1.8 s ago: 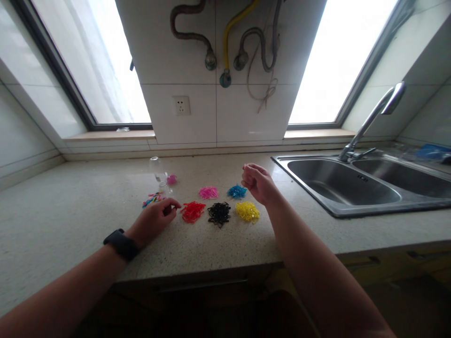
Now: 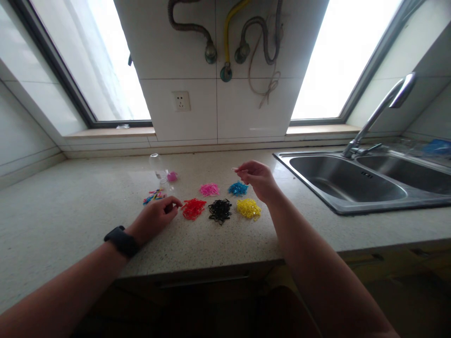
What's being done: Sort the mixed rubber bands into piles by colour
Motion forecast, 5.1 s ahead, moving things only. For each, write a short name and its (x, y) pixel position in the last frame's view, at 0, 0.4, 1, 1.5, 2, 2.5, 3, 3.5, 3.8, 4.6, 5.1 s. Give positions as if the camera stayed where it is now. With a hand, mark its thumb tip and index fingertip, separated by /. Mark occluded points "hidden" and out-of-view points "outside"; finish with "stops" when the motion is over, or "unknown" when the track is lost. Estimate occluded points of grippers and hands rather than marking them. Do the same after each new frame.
pink rubber band: (235, 169) (235, 170) (227, 171) (207, 185) hidden hidden hidden hidden hidden hidden hidden
blue rubber band: hidden hidden hidden hidden hidden hidden hidden hidden (148, 201) (150, 200) (169, 192)
left hand: (177, 208)/(181, 207) (177, 209)/(181, 207) (177, 209)/(182, 207) (177, 209)/(182, 208) (177, 208)/(182, 207) (177, 208)/(181, 207) (178, 208)/(183, 207) (147, 192)/(151, 188) (146, 199)/(149, 196) (149, 198)/(151, 198) (168, 191)/(170, 190)
right hand: (237, 173)/(240, 171) (237, 171)/(241, 171) (231, 174)/(230, 173) (217, 189)/(208, 184) (224, 187)/(219, 180) (243, 171)/(237, 166) (257, 177)/(255, 173) (257, 178)/(255, 175) stops

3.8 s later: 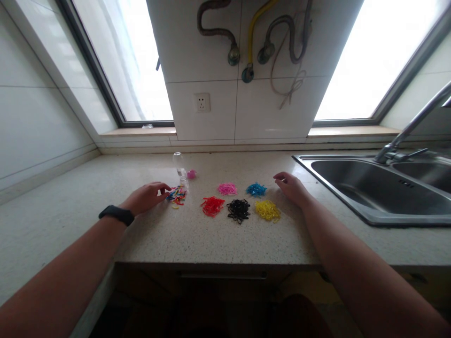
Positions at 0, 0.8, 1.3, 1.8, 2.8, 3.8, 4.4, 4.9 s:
blue rubber band: (171, 196) (172, 196) (193, 189) (214, 201) (227, 211) (246, 194) (257, 189) hidden
left hand: (170, 194)/(172, 192) (172, 194)/(173, 194) (193, 188)/(193, 188) (212, 198)/(210, 197) (225, 218)/(224, 211) (241, 198)/(244, 195) (256, 189)/(259, 188) (220, 200)/(224, 197)

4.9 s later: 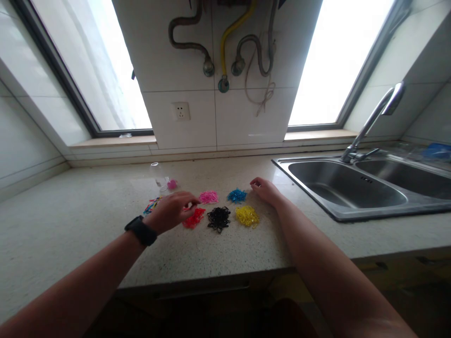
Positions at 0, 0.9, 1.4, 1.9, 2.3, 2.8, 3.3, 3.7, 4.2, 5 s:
red rubber band: hidden hidden hidden hidden hidden (160, 202) (204, 176) (229, 170) (228, 172) (203, 201)
left hand: (197, 210)/(202, 206) (150, 197)/(152, 194) stops
right hand: (253, 186)/(251, 185) (253, 186)/(251, 185) (183, 196)/(181, 196) (163, 206)/(166, 204) (162, 205)/(165, 204) (163, 205)/(165, 204) (202, 178)/(204, 179) (227, 174)/(229, 175) (227, 176)/(231, 176) (204, 202)/(204, 201)

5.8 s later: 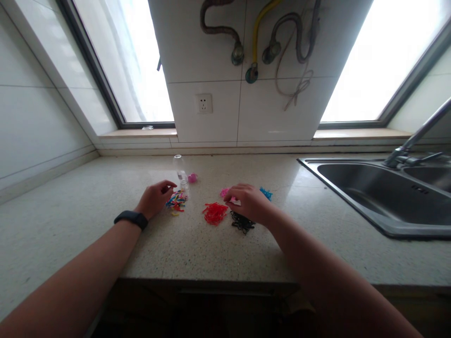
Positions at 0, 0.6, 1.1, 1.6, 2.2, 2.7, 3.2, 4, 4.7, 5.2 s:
red rubber band: hidden hidden hidden (172, 193) (190, 181) (223, 197) (222, 196) (206, 205) hidden hidden
left hand: (173, 189)/(176, 188) (168, 185)/(172, 185) (172, 192)/(172, 192) (172, 193)/(172, 193) (190, 184)/(191, 185) (221, 200)/(220, 203) (219, 198)/(220, 201) (202, 209)/(204, 208) (202, 210)/(205, 210) (170, 183)/(172, 184)
right hand: (227, 204)/(226, 204) (277, 170)/(275, 171) (280, 177)/(277, 179) (278, 179)/(276, 181) stops

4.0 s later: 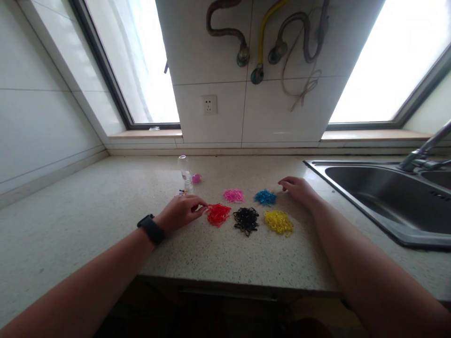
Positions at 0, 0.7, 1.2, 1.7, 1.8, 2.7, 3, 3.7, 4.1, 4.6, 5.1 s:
yellow rubber band: (178, 213) (178, 213) (178, 213) (178, 213) (178, 213) (178, 213) (178, 213) (179, 212) (206, 210) (283, 178) (281, 181)
left hand: (205, 209)/(207, 208) (205, 211)/(208, 210) (174, 183)/(176, 184) (175, 185)/(177, 185) stops
right hand: (281, 183)/(279, 185) (281, 183)/(279, 185) (281, 183)/(278, 185) (270, 179)/(267, 179) (249, 180)/(247, 180) (183, 209)/(186, 210) (194, 203)/(196, 204) (183, 210)/(188, 209) (211, 208)/(210, 208) (281, 180)/(281, 180) (284, 180)/(280, 184)

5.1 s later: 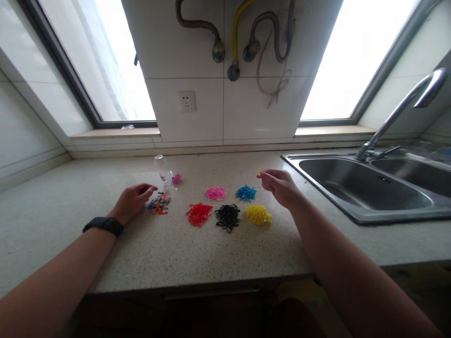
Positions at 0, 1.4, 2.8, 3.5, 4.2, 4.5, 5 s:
yellow rubber band: (259, 176) (255, 183) (257, 207) hidden hidden hidden hidden
right hand: (261, 174)/(258, 178) (259, 181)/(258, 182) (256, 190)/(256, 194) (255, 179)/(255, 183) stops

